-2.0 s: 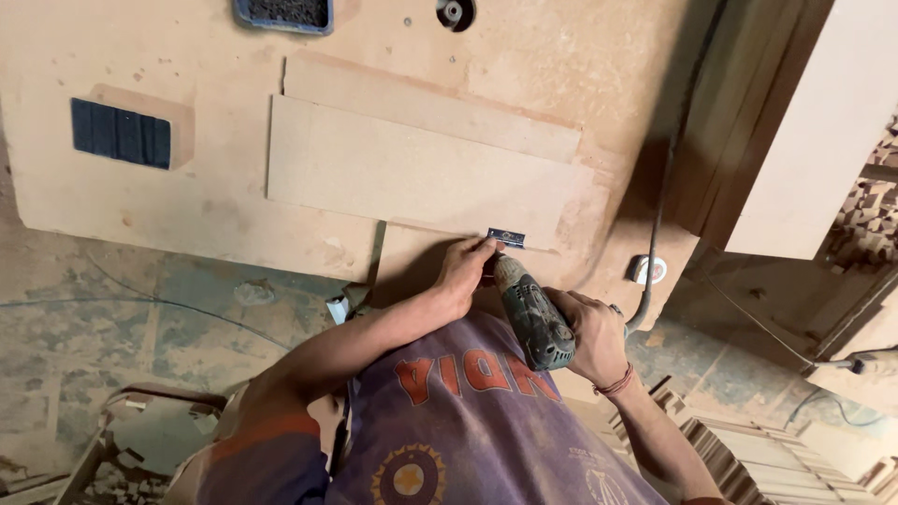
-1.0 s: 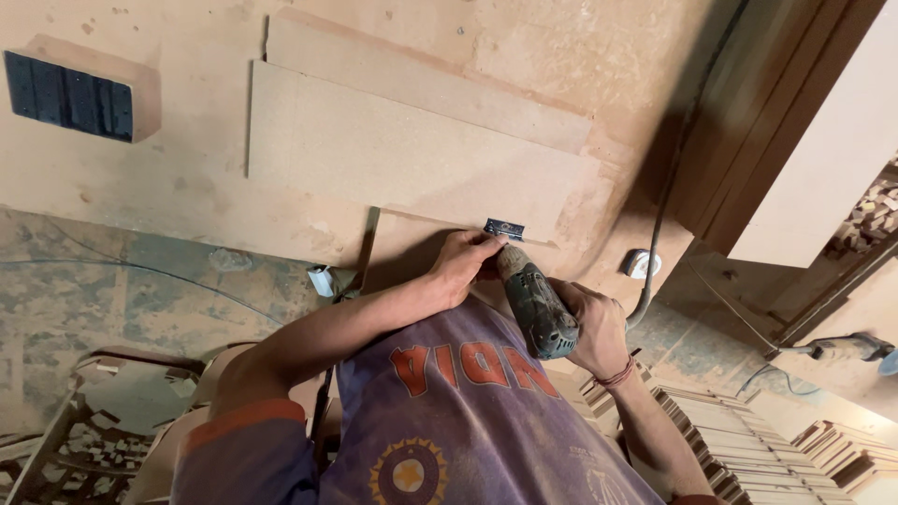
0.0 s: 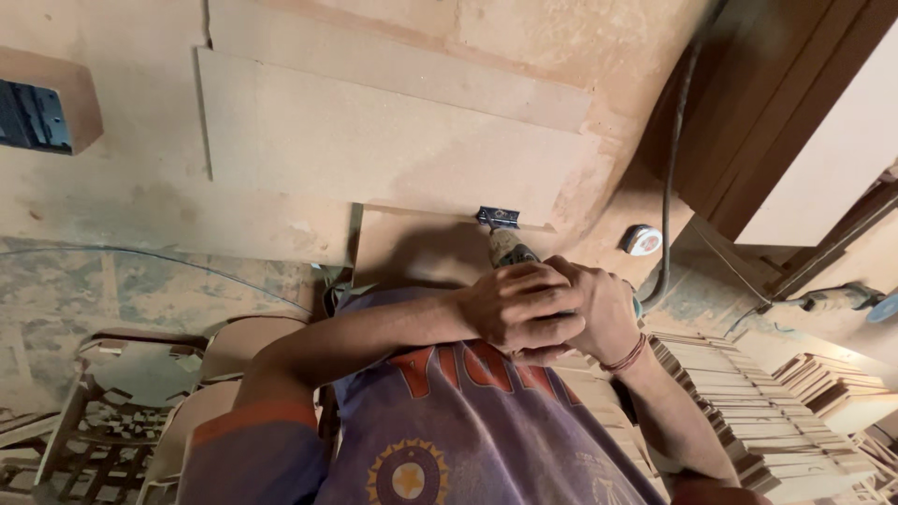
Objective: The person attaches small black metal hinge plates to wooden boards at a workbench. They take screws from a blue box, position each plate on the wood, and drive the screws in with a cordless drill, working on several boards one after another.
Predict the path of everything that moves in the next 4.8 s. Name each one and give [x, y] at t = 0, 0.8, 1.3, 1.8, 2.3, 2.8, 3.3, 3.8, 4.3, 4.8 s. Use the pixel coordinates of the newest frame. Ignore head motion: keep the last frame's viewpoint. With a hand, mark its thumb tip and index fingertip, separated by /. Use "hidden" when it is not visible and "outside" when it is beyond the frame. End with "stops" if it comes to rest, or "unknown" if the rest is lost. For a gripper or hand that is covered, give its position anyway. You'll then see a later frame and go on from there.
teal and black power drill: [526, 278] [520, 268] [521, 268] [573, 265] [591, 23] [590, 42] stops
short wooden board: [435, 250] [435, 250] [435, 250] [435, 250] [472, 266] [453, 264] [302, 249] [302, 253] [304, 241] [305, 232]
left hand: [571, 349]/[573, 319] [566, 343]/[568, 312] [565, 343]/[569, 308] [447, 254]/[441, 212] [423, 229]/[420, 206] [372, 210]/[330, 182] [215, 192]/[171, 165] [218, 193]/[187, 166] [190, 175]/[153, 148] [65, 102]/[23, 91]
right hand: [543, 305]/[545, 274] [547, 301]/[545, 266] [552, 301]/[546, 262] [580, 280]/[593, 219] [598, 83]/[629, 24] [509, 251]/[537, 239] [380, 236]/[416, 229] [382, 233]/[415, 230] [387, 216]/[425, 207] [386, 225]/[423, 214]

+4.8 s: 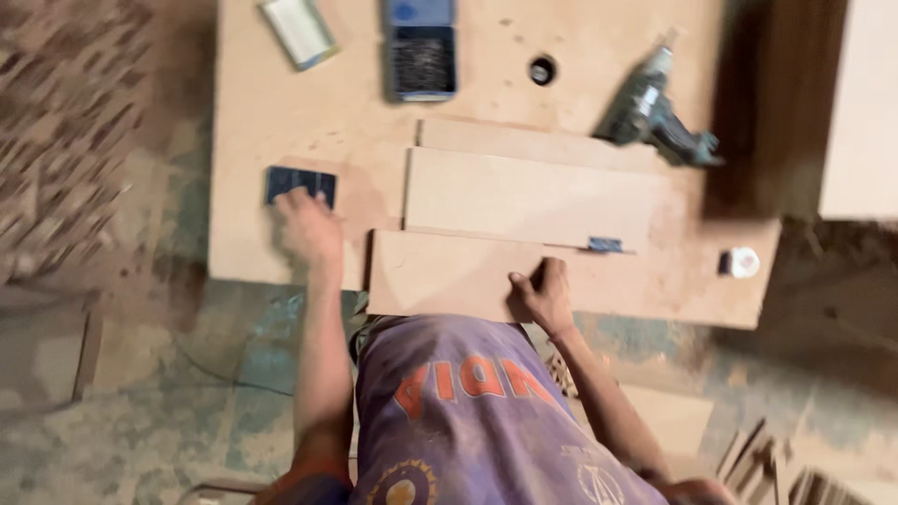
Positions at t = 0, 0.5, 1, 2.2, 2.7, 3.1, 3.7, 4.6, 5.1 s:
small black metal hinge: hidden [364, 213] [456, 253] [464, 245] [472, 250] [469, 254] [476, 254] [472, 263] [472, 247]
left hand: [321, 196]/[302, 191] [367, 225]/[357, 223] [444, 270]/[445, 254] [448, 256]/[454, 241] [458, 257]/[462, 240] [445, 249]/[450, 235] [450, 246]/[456, 239] [453, 251]/[463, 255] [454, 256]/[458, 251]
right hand: [513, 275]/[540, 266] [490, 270]/[508, 249] [450, 260]/[454, 255] [464, 254]/[466, 240] [473, 263]/[474, 245] [470, 261]/[469, 248] [483, 263]/[479, 248] [482, 271]/[483, 261] [480, 255]/[479, 246]

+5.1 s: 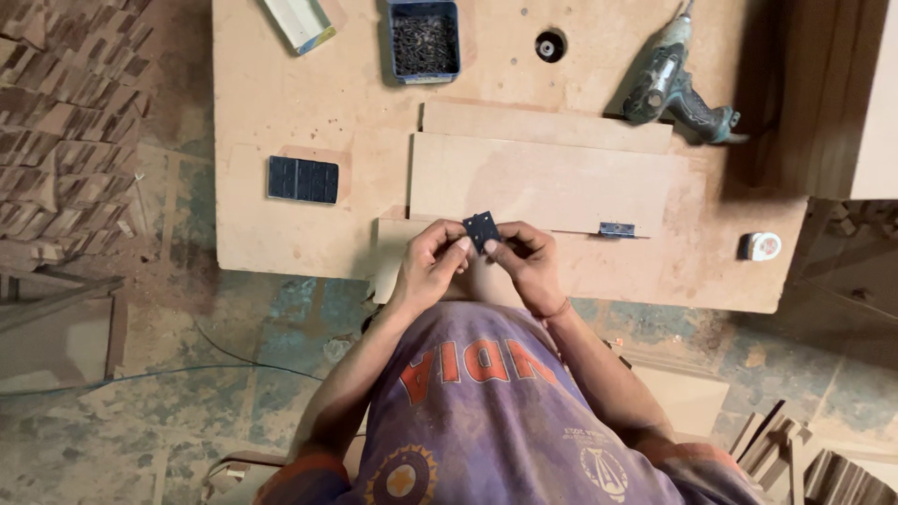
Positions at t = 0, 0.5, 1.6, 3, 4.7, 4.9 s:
small black metal hinge: [481, 231] [447, 217] [448, 216] [457, 221] stops
left hand: [463, 241]/[467, 236] [397, 230]/[394, 214] [455, 253]/[451, 226] [475, 251]/[455, 223] [461, 247]/[451, 227] [461, 247]/[450, 226]
right hand: [489, 240]/[488, 231] [461, 229]/[455, 216] [461, 238]/[454, 216] [411, 49]/[407, 43] unknown

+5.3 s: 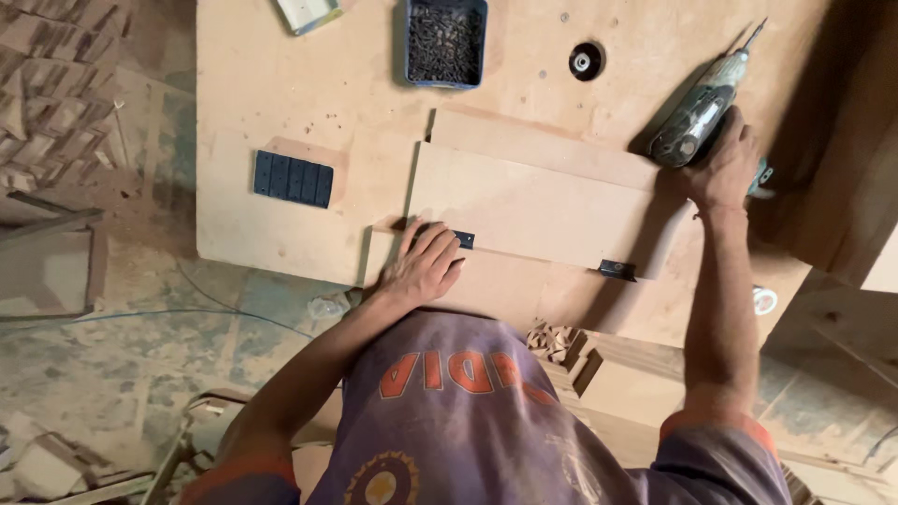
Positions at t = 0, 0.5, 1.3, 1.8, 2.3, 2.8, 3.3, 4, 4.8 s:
teal and black power drill: [700, 122] [614, 185] [534, 309] [527, 298] [520, 300] [511, 295] [509, 296] [501, 293] [564, 303]
small black screw: [762, 24] [624, 44] [472, 243] [467, 242] [466, 242] [463, 241] hidden hidden hidden
left hand: [459, 265]/[455, 242] [463, 263]/[458, 242] [453, 258]/[459, 242] [452, 258]/[458, 244] [454, 258]/[461, 242] [466, 262]/[461, 246] [464, 267]/[462, 250] [462, 266]/[464, 255] [450, 23]/[456, 13]
right hand: [679, 154]/[730, 102] [647, 189]/[650, 154] [538, 330]/[536, 286] [536, 318]/[532, 278] [525, 321]/[524, 279] [516, 325]/[524, 281] [524, 320]/[528, 281] [515, 320]/[513, 269] [563, 317]/[571, 281]

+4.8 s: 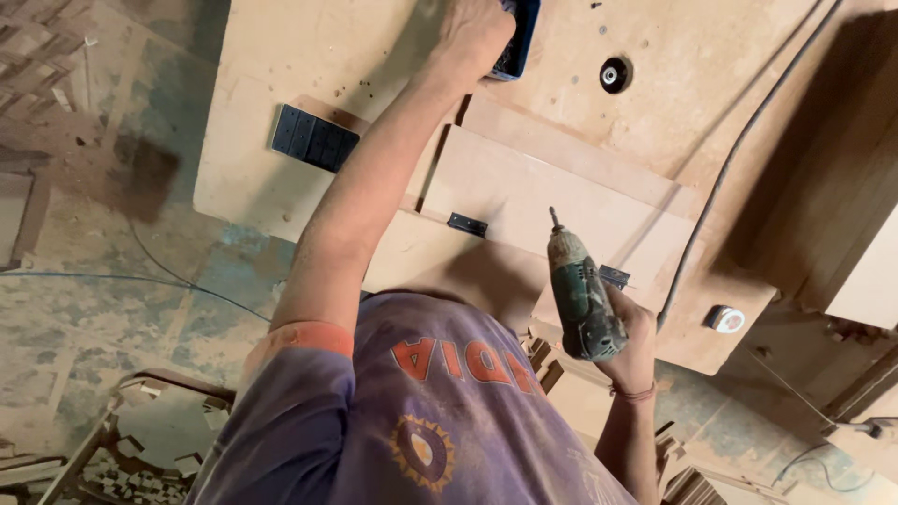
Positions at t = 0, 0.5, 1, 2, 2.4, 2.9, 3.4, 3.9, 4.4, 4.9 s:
teal and black power drill: [584, 299] [564, 290] [551, 287] [530, 304] [532, 304] [519, 300] [527, 291] [514, 306] [508, 313] [515, 309]
small black screw: hidden hidden hidden [483, 194] [486, 197] [480, 203] [484, 186] [473, 202] [465, 210] [478, 206]
left hand: [502, 14]/[508, 7] [502, 16]/[493, 4] outside/[496, 3] [477, 186]/[480, 200] [482, 194]/[480, 205] [476, 191]/[484, 202] [448, 208]/[463, 221] [463, 195]/[472, 207] [460, 207]/[467, 218] [448, 234]/[460, 245]
right hand: [579, 313]/[590, 279] [560, 308]/[571, 272] [551, 305]/[559, 269] [534, 312]/[538, 286] [537, 312]/[541, 289] [522, 307]/[528, 268] [524, 305]/[534, 262] [518, 315]/[522, 275] [512, 322]/[516, 283] [518, 321]/[527, 283]

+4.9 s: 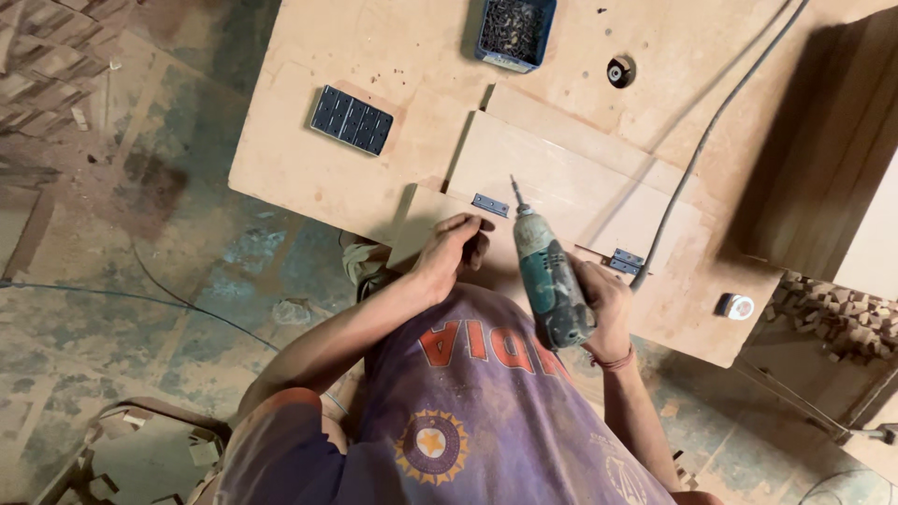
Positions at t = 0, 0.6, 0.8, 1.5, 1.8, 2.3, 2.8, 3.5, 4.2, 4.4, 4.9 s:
teal and black power drill: [551, 281] [564, 276] [563, 272] [563, 271] [559, 273] [554, 277] [545, 279] [542, 270] [544, 265] stops
small black screw: [512, 180] [525, 176] [525, 174] [522, 180] [522, 180] [513, 188] [499, 211] [493, 213] stops
left hand: [476, 218]/[488, 228] [457, 209]/[457, 213] [460, 217]/[458, 214] [477, 229]/[477, 199] [484, 222]/[485, 203] [477, 231]/[481, 211] [476, 234]/[480, 214] stops
right hand: [554, 292]/[562, 254] [565, 284]/[572, 248] [565, 282]/[572, 246] [564, 280]/[569, 247] [556, 288]/[567, 247] [555, 290]/[562, 252] [551, 290]/[549, 258] [544, 285]/[544, 252] [548, 283]/[547, 249] [543, 284]/[545, 250] [534, 285]/[544, 250]

